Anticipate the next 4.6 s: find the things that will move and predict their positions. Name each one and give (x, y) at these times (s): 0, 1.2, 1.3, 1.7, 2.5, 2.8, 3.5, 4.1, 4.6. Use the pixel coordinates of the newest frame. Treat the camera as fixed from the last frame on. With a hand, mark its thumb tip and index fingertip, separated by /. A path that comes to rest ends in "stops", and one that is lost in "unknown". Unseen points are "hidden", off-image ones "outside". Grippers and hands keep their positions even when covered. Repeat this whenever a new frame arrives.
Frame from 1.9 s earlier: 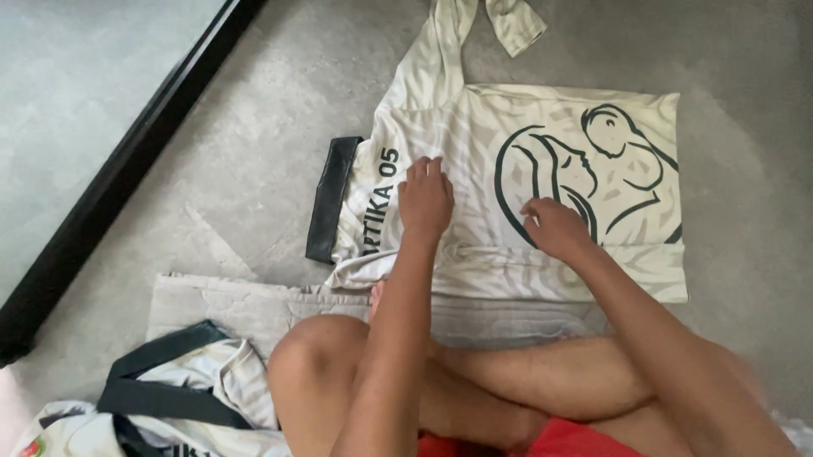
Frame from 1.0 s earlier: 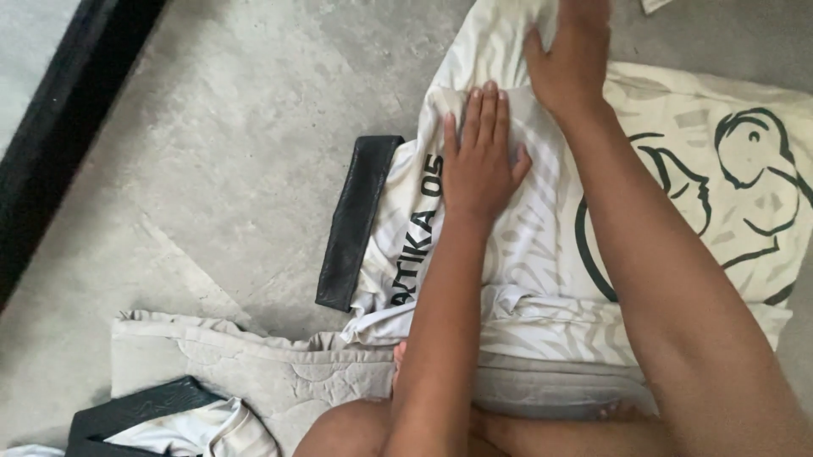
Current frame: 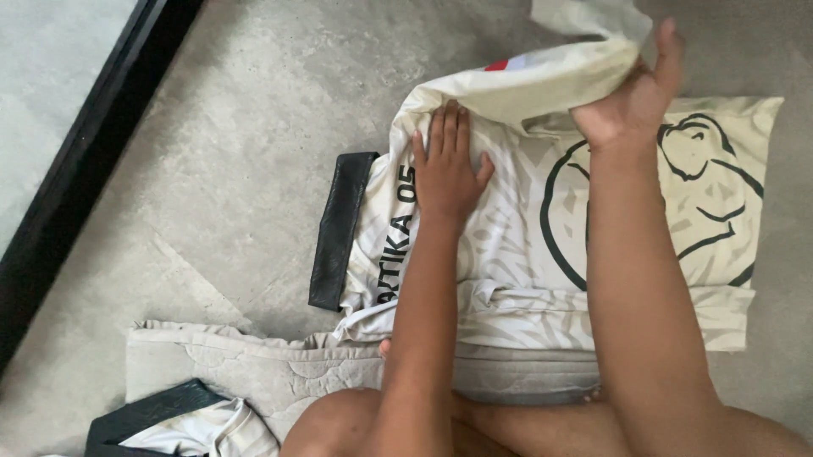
cream long-sleeved jersey with black collar and line drawing: (544, 223) (541, 223) (542, 226) (533, 223) (550, 234) (560, 249) (536, 223) (545, 219) (537, 216)
left hand: (485, 155)/(463, 109) (472, 165)/(461, 133) (472, 166)/(463, 133) (470, 166)/(456, 152) (451, 282)/(431, 268) (473, 299)/(455, 271) (467, 160)/(472, 137) (455, 107)/(447, 74) (506, 297)/(503, 273)
right hand: (669, 23)/(620, 10) (681, 239)/(598, 208) (596, 268)/(545, 246) (514, 314)/(511, 298) (517, 366)/(512, 326) (521, 380)/(513, 340) (635, 149)/(633, 122) (631, 136)/(649, 103) (622, 271)/(633, 229)

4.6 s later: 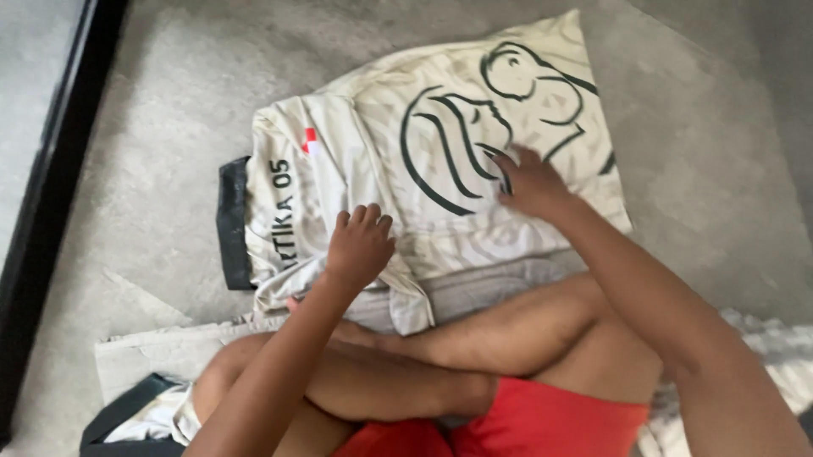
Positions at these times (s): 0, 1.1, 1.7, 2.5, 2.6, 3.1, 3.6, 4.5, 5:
left hand: (391, 243)/(385, 225) (404, 284)/(396, 260) (409, 221)/(401, 199) (422, 118)/(374, 58) (413, 108)/(376, 56) (363, 253)/(331, 267) (372, 275)/(347, 270) (370, 263)/(346, 268) (369, 266)/(353, 280)
right hand: (499, 196)/(496, 158) (500, 271)/(489, 259) (504, 201)/(504, 170) (510, 75)/(518, 47) (496, 96)/(504, 56) (418, 311)/(432, 301) (398, 326)/(402, 312) (416, 298)/(411, 273) (430, 309)/(428, 273)

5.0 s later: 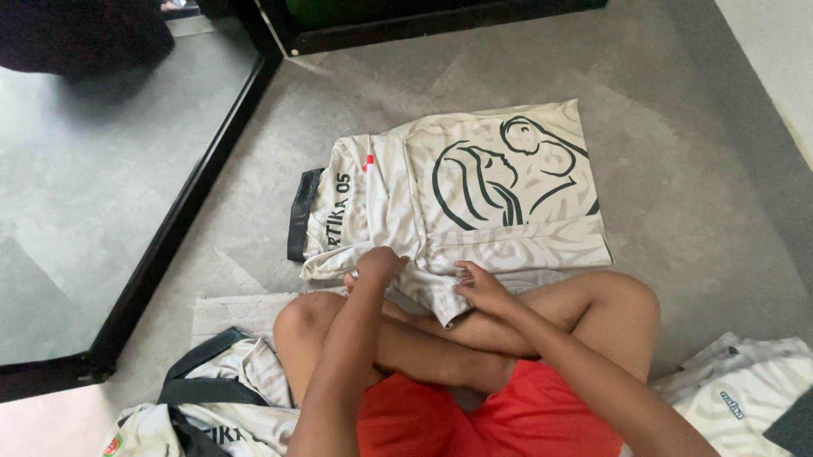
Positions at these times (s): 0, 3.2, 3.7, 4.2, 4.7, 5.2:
left hand: (406, 256)/(391, 269) (403, 247)/(388, 252) (404, 245)/(389, 249) (405, 243)/(392, 249) (379, 231)/(376, 235) (378, 226)/(366, 231)

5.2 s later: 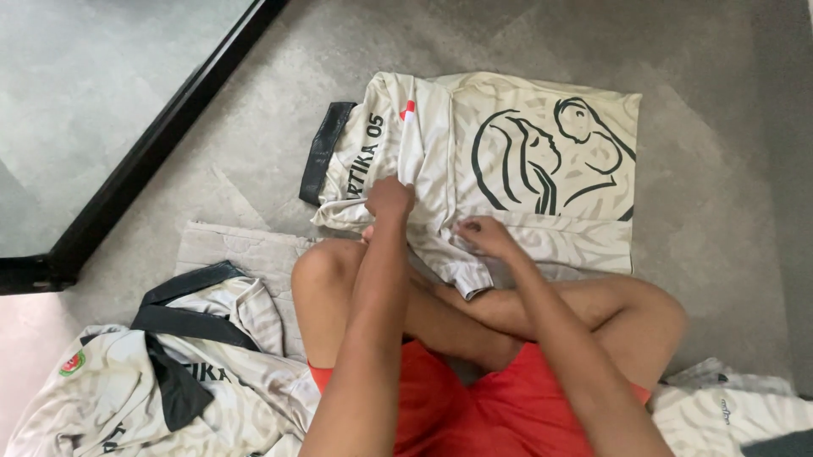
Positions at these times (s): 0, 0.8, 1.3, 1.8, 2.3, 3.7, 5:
cream long-sleeved jersey with black collar and line drawing: (475, 171) (475, 170) (472, 157) (469, 150) (478, 160) (492, 166) (488, 160)
left hand: (408, 184)/(391, 186) (393, 164)/(383, 168) (395, 85)/(381, 98) (378, 64)/(372, 67) (428, 210)/(412, 208) (493, 227)/(483, 224) (445, 203)/(437, 188)
right hand: (456, 231)/(458, 229) (450, 263)/(446, 256) (486, 132)/(483, 125) (461, 100)/(463, 75) (463, 282)/(462, 269) (496, 227)/(496, 226) (555, 202)/(555, 203)

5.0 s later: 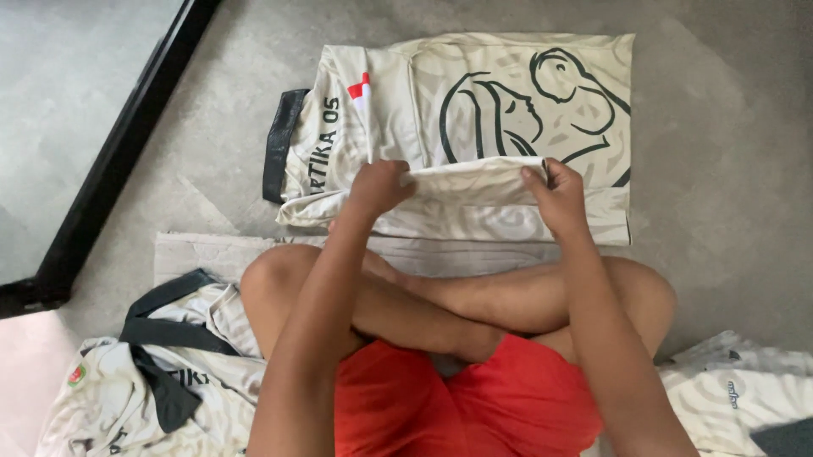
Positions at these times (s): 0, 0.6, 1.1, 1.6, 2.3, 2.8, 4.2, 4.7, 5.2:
cream long-sleeved jersey with black collar and line drawing: (453, 137) (462, 132) (456, 122) (456, 122) (456, 122) (466, 118) (457, 168) stops
left hand: (413, 189)/(406, 173) (387, 56)/(381, 59) (468, 48)/(473, 31) (480, 53)/(480, 22) (491, 51)/(495, 19) (448, 48)/(439, 32) (340, 105)/(325, 100) (321, 96)/(315, 96) (418, 139)/(417, 123)
right hand: (530, 177)/(531, 178) (629, 66)/(630, 72) (569, 51)/(584, 21) (572, 62)/(585, 30) (577, 56)/(578, 26) (614, 41)/(625, 35) (508, 132)/(516, 102) (480, 161)/(483, 140) (519, 162)/(513, 152)

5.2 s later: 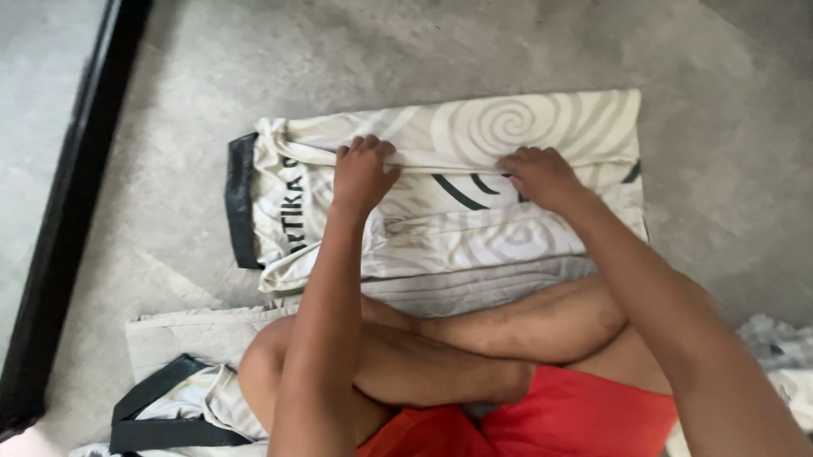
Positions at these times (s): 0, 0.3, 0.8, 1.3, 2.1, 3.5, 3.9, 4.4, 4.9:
cream long-sleeved jersey with black collar and line drawing: (441, 190) (437, 192) (433, 196) (432, 202) (444, 193) (455, 191) (455, 192) (465, 189) (465, 189)
left hand: (396, 171)/(391, 153) (404, 186)/(399, 177) (418, 180)/(415, 176) (412, 183)/(412, 182) (349, 141)/(313, 116) (257, 130)/(271, 140) (282, 124)/(258, 116) (369, 156)/(345, 125) (319, 200)/(314, 188)
right hand: (512, 178)/(503, 167) (614, 167)/(616, 157) (616, 170)/(612, 159) (623, 168)/(619, 167) (563, 155)/(577, 122) (562, 166)/(575, 135) (557, 163)/(573, 129) (585, 158)/(613, 129) (521, 249)/(517, 191)

